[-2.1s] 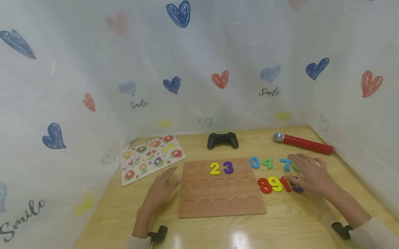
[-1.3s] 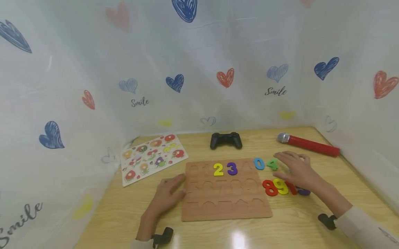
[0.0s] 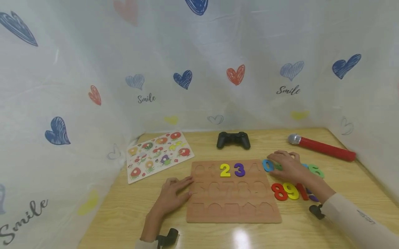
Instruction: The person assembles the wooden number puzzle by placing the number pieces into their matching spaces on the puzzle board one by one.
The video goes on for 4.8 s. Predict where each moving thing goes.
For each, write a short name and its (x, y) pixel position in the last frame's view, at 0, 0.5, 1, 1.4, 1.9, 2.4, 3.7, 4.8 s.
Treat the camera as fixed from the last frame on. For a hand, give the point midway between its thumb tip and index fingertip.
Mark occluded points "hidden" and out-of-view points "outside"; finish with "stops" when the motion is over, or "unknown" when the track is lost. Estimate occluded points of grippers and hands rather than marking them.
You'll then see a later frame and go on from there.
blue number 0 piece: (268, 165) (268, 165) (270, 164) (269, 164) (262, 164) (253, 165) (232, 167) (217, 167)
right hand: (268, 167) (267, 167) (270, 167) (268, 169) (261, 168) (251, 169) (229, 171) (215, 171)

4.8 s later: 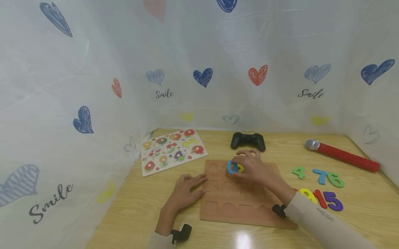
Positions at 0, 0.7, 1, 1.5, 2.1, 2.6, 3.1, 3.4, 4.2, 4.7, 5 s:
blue number 0 piece: (233, 167) (225, 167) (221, 167) (217, 168) (213, 169) stops
right hand: (230, 171) (223, 171) (219, 171) (215, 172) (211, 172) (210, 172) (211, 172) (215, 172) (239, 178) (252, 182) (261, 185)

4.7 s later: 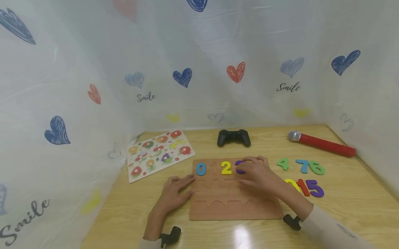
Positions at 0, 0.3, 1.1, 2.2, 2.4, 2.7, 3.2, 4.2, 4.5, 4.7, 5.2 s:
red number 1 piece: (303, 187) (303, 187) (303, 187) (303, 187) (303, 187) (303, 187) (304, 187) (301, 183) (295, 181) (292, 180) (283, 177)
right hand: (237, 178) (246, 180) (263, 184) (289, 190) (294, 191) (298, 192) (302, 191) (300, 187) (294, 185) (291, 184) (283, 182)

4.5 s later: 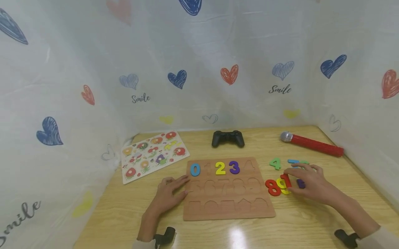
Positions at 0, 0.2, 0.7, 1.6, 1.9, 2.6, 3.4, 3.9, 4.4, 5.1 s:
red number 1 piece: (286, 181) (283, 179) (275, 177) (262, 175) (258, 174) (247, 172) (236, 169) (230, 169) (225, 168) (220, 168)
right hand: (286, 184) (283, 183) (275, 181) (262, 179) (258, 177) (246, 175) (235, 173) (230, 173) (225, 172) (219, 171)

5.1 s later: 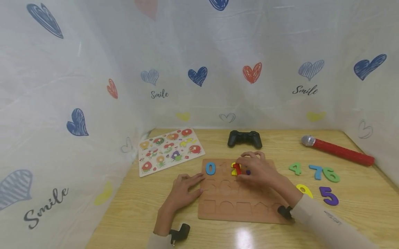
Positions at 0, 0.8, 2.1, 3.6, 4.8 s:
red number 1 piece: (238, 169) (231, 168) (223, 168) stops
right hand: (235, 172) (230, 171) (221, 171) (245, 177) (269, 181)

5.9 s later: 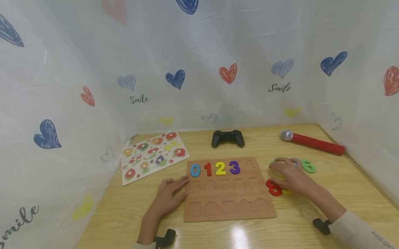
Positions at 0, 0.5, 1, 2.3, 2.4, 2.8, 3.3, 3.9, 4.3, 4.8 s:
green number 4 piece: (274, 163) (274, 163) (276, 163) (276, 163) (276, 163) (273, 163) (268, 164) (263, 164) (259, 165) (254, 165)
right hand: (269, 176) (273, 172) (276, 170) (277, 165) (276, 166) (274, 166) (269, 167) (264, 168) (259, 168) (255, 168)

